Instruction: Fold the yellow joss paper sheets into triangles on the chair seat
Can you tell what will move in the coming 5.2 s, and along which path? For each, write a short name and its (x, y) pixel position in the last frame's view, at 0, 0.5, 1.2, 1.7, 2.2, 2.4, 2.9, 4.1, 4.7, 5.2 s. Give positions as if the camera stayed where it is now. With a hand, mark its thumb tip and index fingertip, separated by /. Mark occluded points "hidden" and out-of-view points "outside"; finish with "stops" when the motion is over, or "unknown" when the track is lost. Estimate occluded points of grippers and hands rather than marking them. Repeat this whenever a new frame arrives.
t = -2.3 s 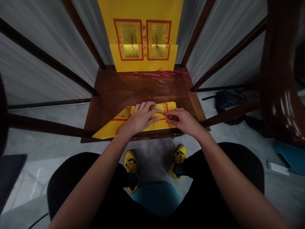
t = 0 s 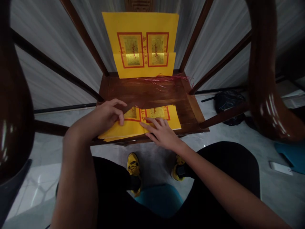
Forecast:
left hand: (119, 113)/(120, 123) (155, 113)/(158, 106) (155, 113)/(162, 115) (155, 115)/(165, 114) (164, 121)/(166, 116) (164, 121)/(167, 116) (162, 121)/(166, 117) (168, 124)/(173, 117) (162, 121)/(159, 108) (159, 121)/(164, 117)
right hand: (147, 134)/(140, 123) (146, 135)/(144, 130) (172, 118)/(170, 122) (169, 125)/(168, 121) (167, 124)/(167, 123) (168, 124)/(167, 122) (172, 126)/(172, 123) (174, 126)/(169, 122) (166, 125)/(166, 108) (169, 126)/(172, 122)

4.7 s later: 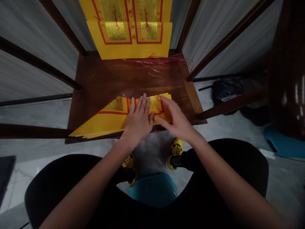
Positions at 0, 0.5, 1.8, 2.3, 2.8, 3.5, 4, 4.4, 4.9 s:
left hand: (154, 113)/(151, 97) (151, 113)/(157, 107) (145, 104)/(143, 98) (146, 134)/(148, 100) (144, 135)/(149, 104) (145, 134)/(149, 101) stops
right hand: (158, 117)/(158, 97) (162, 118)/(166, 114) (140, 132)/(134, 115) (155, 123)/(154, 99) (165, 108)/(159, 106) (163, 110)/(164, 92) (160, 120)/(151, 106) (162, 117)/(157, 99) (166, 113)/(162, 101)

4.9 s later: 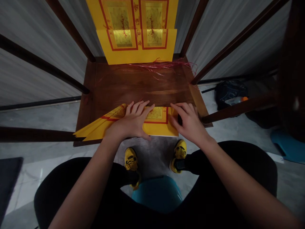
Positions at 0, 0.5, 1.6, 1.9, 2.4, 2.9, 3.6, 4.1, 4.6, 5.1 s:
left hand: (151, 139)/(154, 106) (154, 136)/(152, 103) (153, 125)/(151, 103) (152, 124)/(153, 106) (141, 115)/(152, 110) (140, 115)/(150, 108) (140, 111)/(152, 107) (153, 118)/(153, 110) (155, 119)/(157, 107) (151, 107)/(156, 100)
right hand: (172, 117)/(168, 105) (172, 108)/(169, 105) (167, 110)/(163, 103) (164, 109)/(160, 114) (155, 124)/(152, 108) (165, 125)/(155, 109) (167, 127)/(159, 115) (161, 122)/(155, 119) (161, 130)/(156, 115) (163, 119)/(162, 110)

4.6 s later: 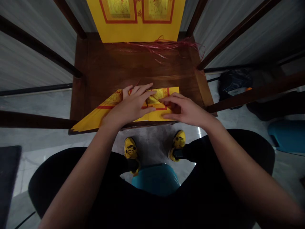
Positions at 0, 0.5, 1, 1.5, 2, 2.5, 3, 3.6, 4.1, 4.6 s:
left hand: (156, 107)/(158, 95) (152, 93)/(158, 85) (152, 96)/(156, 87) (157, 105)/(156, 94) (157, 107)/(157, 94) (156, 107)/(158, 92) (156, 108)/(157, 93) (158, 111)/(157, 94) (155, 109)/(157, 94) (155, 109)/(157, 93)
right hand: (162, 118)/(157, 102) (165, 107)/(164, 97) (176, 110)/(154, 94) (166, 112)/(156, 102) (165, 110)/(161, 104) (164, 111)/(162, 104) (165, 111)/(163, 106) (170, 112)/(164, 106) (169, 115)/(163, 107) (172, 116)/(162, 107)

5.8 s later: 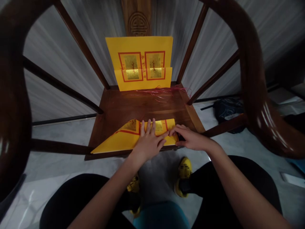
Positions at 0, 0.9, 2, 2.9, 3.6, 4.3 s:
left hand: (164, 141)/(169, 132) (126, 127)/(129, 132) (153, 131)/(152, 119) (149, 130)/(160, 125) (160, 139)/(161, 129) (158, 142)/(162, 128)
right hand: (173, 145)/(170, 138) (149, 140)/(146, 138) (168, 125)/(167, 118) (167, 134)/(165, 133) (163, 138)/(164, 134) (168, 141)/(170, 138)

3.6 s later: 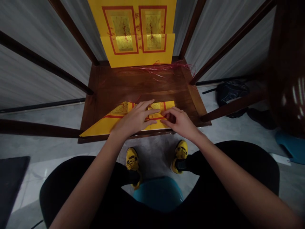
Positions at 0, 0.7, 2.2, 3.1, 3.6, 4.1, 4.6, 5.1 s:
left hand: (158, 122)/(160, 111) (156, 124)/(161, 110) (159, 120)/(160, 110) (158, 122)/(162, 109) (158, 122)/(162, 113) (164, 127)/(172, 116) (161, 121)/(156, 104) (160, 121)/(164, 110)
right hand: (162, 121)/(162, 117) (167, 123)/(169, 121) (167, 123)/(173, 124) (166, 124)/(173, 124) (171, 124)/(173, 121) (174, 124)/(173, 121) (177, 124)/(163, 113) (169, 143)/(172, 121)

